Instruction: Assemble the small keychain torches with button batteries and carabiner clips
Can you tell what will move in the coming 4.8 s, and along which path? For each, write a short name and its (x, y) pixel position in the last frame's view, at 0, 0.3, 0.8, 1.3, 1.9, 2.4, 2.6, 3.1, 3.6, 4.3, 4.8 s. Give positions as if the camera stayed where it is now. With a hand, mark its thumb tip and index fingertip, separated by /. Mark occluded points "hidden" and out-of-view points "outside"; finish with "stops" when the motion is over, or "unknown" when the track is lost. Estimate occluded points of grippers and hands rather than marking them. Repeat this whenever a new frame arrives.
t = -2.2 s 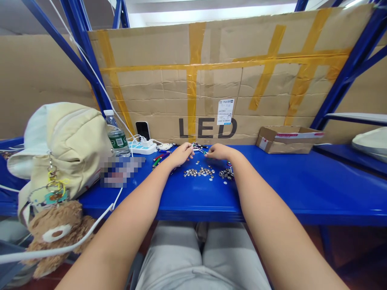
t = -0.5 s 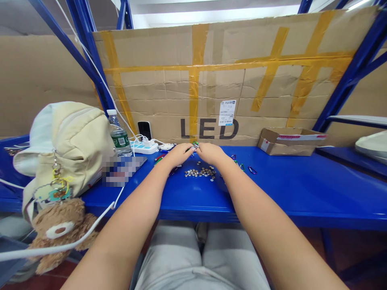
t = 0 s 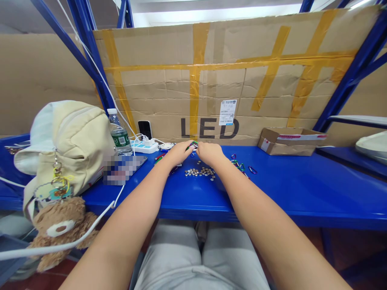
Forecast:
green keychain torch: hidden hidden hidden hidden (185, 148) (187, 152) (189, 152) (190, 153) stops
left hand: (195, 147)/(197, 146) (194, 147)/(196, 146) (193, 149)/(193, 150) (182, 158)/(186, 156) (187, 153)/(188, 145) (186, 159)/(188, 155) (191, 158)/(191, 154) (193, 158)/(191, 155) (189, 155)/(192, 152) (191, 158)/(193, 155) (192, 159)/(194, 156)
right hand: (198, 148)/(200, 149) (197, 149)/(200, 150) (203, 150)/(202, 151) (200, 156)/(199, 155) (200, 163)/(199, 164) (199, 156)/(195, 155) (197, 152)/(193, 147) (195, 152)/(192, 153) (202, 164)/(201, 163) (209, 168)/(210, 167) (205, 160)/(202, 158)

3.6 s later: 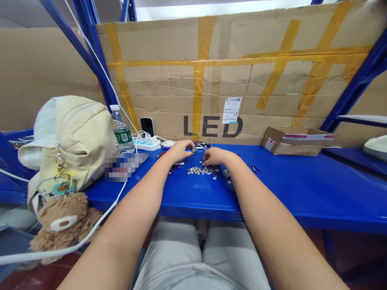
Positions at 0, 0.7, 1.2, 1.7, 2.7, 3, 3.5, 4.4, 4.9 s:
right hand: (204, 163)/(203, 161) (211, 167)/(212, 166) (208, 158)/(204, 156) (200, 153)/(198, 150) (201, 163)/(204, 164) (202, 158)/(204, 161) (200, 164)/(205, 165) (201, 148)/(204, 152) (216, 170)/(221, 169)

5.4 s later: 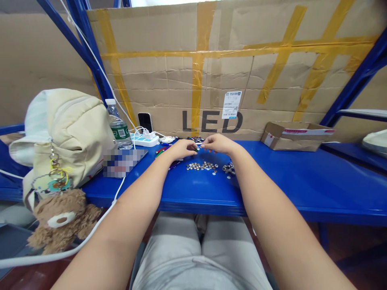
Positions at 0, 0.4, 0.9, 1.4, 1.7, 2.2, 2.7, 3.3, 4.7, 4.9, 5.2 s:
green keychain torch: (195, 148) (196, 149) (195, 149) (197, 147) (196, 145) (192, 145) (190, 141) (191, 140) stops
left hand: (195, 153)/(198, 151) (197, 154)/(200, 151) (196, 154)/(199, 150) (198, 152)/(200, 149) (197, 151)/(199, 148) (197, 149)/(200, 147) (194, 144)/(196, 141) (188, 132)/(188, 129) (195, 134)/(197, 132) (196, 136)/(198, 132) (199, 139)/(201, 135)
right hand: (201, 146)/(203, 149) (201, 149)/(203, 151) (213, 165)/(219, 165) (201, 145)/(201, 148) (201, 144)/(201, 147) (202, 143)/(205, 150) (201, 141)/(200, 148) (196, 138)/(195, 145) (201, 138)/(202, 142) (201, 138)/(204, 141) (202, 137)/(206, 141)

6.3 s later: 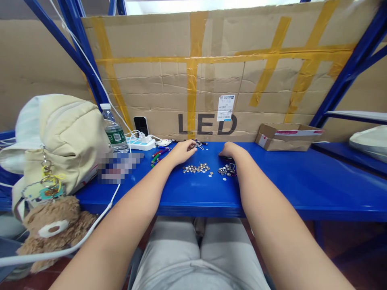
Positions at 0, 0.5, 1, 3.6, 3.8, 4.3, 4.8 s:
green keychain torch: (192, 146) (192, 146) (191, 143) (186, 140) (185, 139) (186, 145) (187, 145)
green carabiner clip: (218, 156) (209, 155) (198, 146) (194, 139) (193, 138) (200, 148) (200, 148)
left hand: (197, 150)/(197, 146) (197, 150)/(198, 147) (195, 144)/(196, 146) (192, 142)/(195, 136) (191, 140)/(193, 136) (190, 146)/(190, 145) (191, 147)/(193, 145)
right hand: (220, 157)/(223, 155) (211, 158)/(213, 157) (196, 151)/(197, 148) (198, 138)/(199, 144) (197, 140)/(199, 144) (199, 146)/(202, 149) (198, 143)/(201, 148)

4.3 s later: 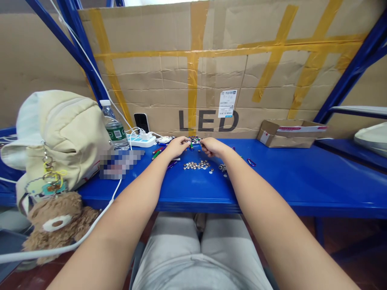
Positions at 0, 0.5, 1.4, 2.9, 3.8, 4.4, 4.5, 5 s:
green carabiner clip: hidden hidden hidden (204, 147) (197, 146) (197, 142) (197, 141) (196, 138)

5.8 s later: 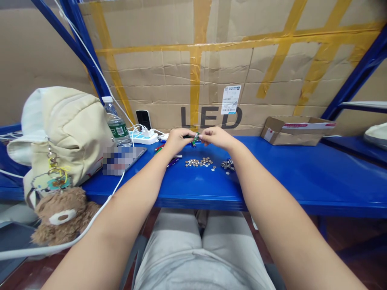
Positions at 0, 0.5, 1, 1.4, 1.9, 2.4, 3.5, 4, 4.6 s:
green keychain torch: (188, 136) (193, 139) (188, 137) (187, 136) (188, 142) (185, 146) hidden hidden hidden
green carabiner clip: (196, 139) (203, 135) (196, 139) (195, 140) (194, 144) (194, 144) hidden hidden hidden
green keychain torch: hidden hidden hidden hidden hidden (163, 159) (192, 148) stops
left hand: (195, 138)/(197, 136) (199, 140)/(201, 140) (196, 139)/(197, 135) (196, 139)/(196, 135) (190, 143)/(190, 139) (175, 155)/(176, 153) (192, 156)/(193, 153) (194, 156)/(194, 155) (195, 156)/(194, 154)
right hand: (198, 137)/(202, 141) (202, 138)/(204, 142) (197, 134)/(200, 142) (197, 133)/(201, 142) (201, 138)/(202, 145) (199, 148)/(202, 150) (200, 161)/(202, 160) (204, 161)/(203, 160) (203, 155)/(204, 156)

